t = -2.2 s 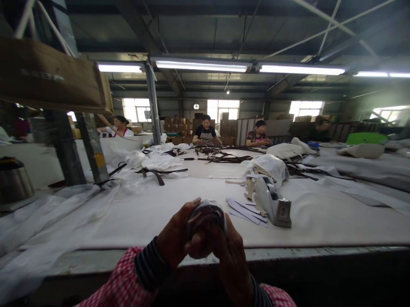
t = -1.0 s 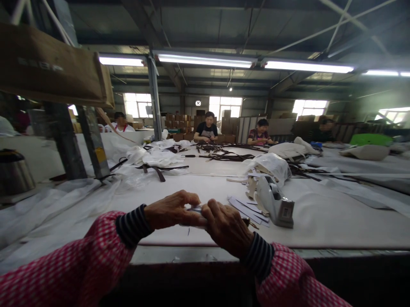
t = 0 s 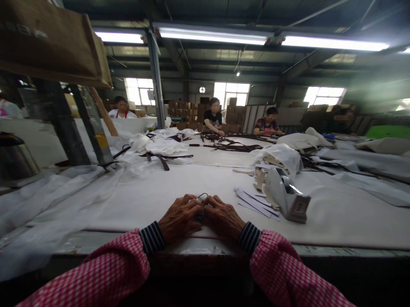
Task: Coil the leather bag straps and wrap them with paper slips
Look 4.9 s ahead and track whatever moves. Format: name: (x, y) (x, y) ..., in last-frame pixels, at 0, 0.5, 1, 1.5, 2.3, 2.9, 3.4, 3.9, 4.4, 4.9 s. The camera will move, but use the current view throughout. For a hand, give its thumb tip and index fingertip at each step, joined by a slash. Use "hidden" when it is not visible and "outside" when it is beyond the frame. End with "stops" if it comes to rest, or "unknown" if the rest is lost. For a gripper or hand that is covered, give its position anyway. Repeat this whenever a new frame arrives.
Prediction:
coiled leather strap in plastic sleeve: (202, 211) (203, 204) (207, 203) (210, 190) (211, 194) (218, 216) (216, 209) (222, 210) (216, 199) (212, 206)
paper slip: hidden hidden hidden hidden (248, 200) (230, 213) (236, 219) (236, 215) (222, 208) (218, 209)
left hand: (201, 224)/(206, 211) (201, 218)/(204, 211) (205, 214)/(206, 213) (213, 191)/(211, 196) (214, 197)/(212, 199) (217, 202)/(220, 206) (214, 196)/(218, 195) (225, 198)/(226, 203) (220, 207)/(218, 210) (215, 216)/(218, 211)
right hand: (203, 219)/(200, 212) (213, 208)/(210, 210) (225, 214)/(222, 205) (258, 204)/(259, 210) (262, 205)/(260, 210) (245, 218)/(246, 228) (248, 224)/(250, 235) (237, 218)/(233, 214) (227, 215)/(221, 218) (219, 215)/(219, 221)

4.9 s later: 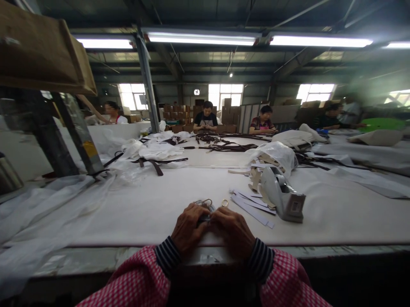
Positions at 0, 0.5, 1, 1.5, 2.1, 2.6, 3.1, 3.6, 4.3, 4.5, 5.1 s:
paper slip: (211, 215) (208, 215) hidden hidden hidden (206, 221) (206, 224) (203, 220) (207, 218) (204, 214) (202, 211)
left hand: (209, 222)/(211, 216) (210, 221)/(207, 204) (209, 222)/(204, 216) (206, 223)/(207, 222) (206, 220)/(207, 223) (207, 221)/(206, 224) (204, 225)/(204, 220) (203, 224)/(204, 222) (205, 222)/(203, 222) (203, 217)/(200, 218) (201, 214)/(197, 214)
right hand: (213, 221)/(213, 227) (209, 216)/(208, 209) (209, 211)/(211, 215) (206, 217)/(207, 218) (207, 216)/(204, 219) (209, 226)/(206, 225) (212, 228)/(206, 224) (212, 227)/(207, 226) (303, 185)/(302, 192) (298, 190)/(298, 197) (296, 188)/(299, 194)

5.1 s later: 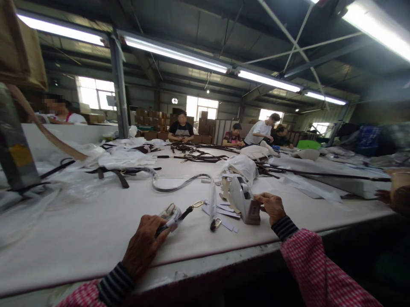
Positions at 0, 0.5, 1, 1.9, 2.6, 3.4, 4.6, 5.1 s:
coiled leather strap in plastic sleeve: (170, 218) (170, 218) (170, 218) (171, 218) (169, 218) (165, 219) (162, 219) (161, 219)
paper slip: (172, 224) (173, 224) (172, 225) (173, 225) (172, 224) (169, 222) (166, 218) (166, 217)
left hand: (171, 227)/(166, 228) (170, 229)/(167, 228) (171, 229)/(167, 228) (171, 229)/(168, 229) (169, 227)/(167, 228) (166, 223)/(164, 225) (164, 221)/(162, 224) (163, 221)/(161, 223)
right hand: (254, 195)/(256, 200) (255, 194)/(256, 198) (258, 194)/(258, 198) (257, 201)/(258, 207) (257, 203)/(258, 209) (195, 225)/(199, 236) (169, 218)/(176, 226) (176, 219)/(182, 227)

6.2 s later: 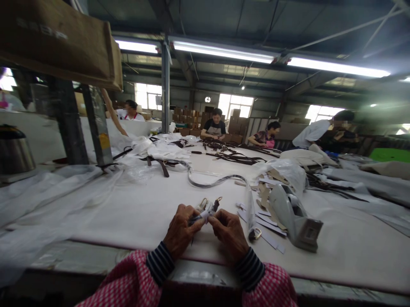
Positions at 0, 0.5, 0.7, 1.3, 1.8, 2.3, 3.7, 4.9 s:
coiled leather strap in plastic sleeve: (202, 214) (201, 214) (201, 212) (199, 211) (200, 211) (200, 211) (198, 203) (196, 203)
paper slip: (206, 215) (205, 214) (204, 213) (201, 211) (202, 212) (202, 212) (198, 197) (200, 196)
left hand: (204, 218)/(201, 221) (203, 217)/(200, 220) (203, 216)/(200, 220) (201, 213)/(199, 218) (201, 214)/(198, 219) (201, 214)/(198, 219) (200, 193)/(198, 201) (195, 192)/(199, 199)
right hand: (208, 215)/(214, 225) (207, 214)/(214, 224) (207, 213)/(214, 224) (205, 211)/(210, 217) (205, 211)/(210, 219) (205, 211)/(210, 219) (203, 190)/(203, 203) (205, 188)/(205, 198)

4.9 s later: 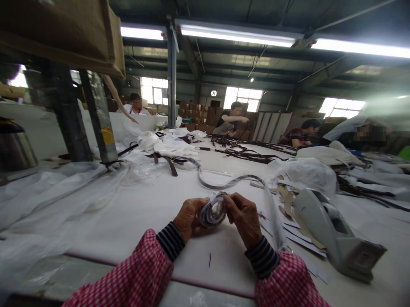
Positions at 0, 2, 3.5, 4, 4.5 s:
long leather strap in plastic sleeve: (231, 184) (231, 184) (190, 216) (229, 235) hidden
left hand: (210, 198)/(215, 206) (141, 286)/(145, 267) (161, 262)/(156, 258) unknown
right hand: (224, 195)/(224, 207) (204, 238)/(206, 234) (276, 227)/(268, 227) unknown

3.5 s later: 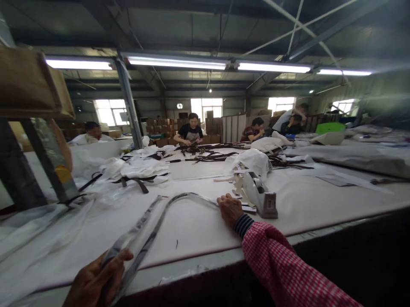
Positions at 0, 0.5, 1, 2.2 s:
long leather strap in plastic sleeve: (160, 220) (185, 219) outside (289, 294)
right hand: (223, 205)/(219, 207) (284, 167)/(289, 172) unknown

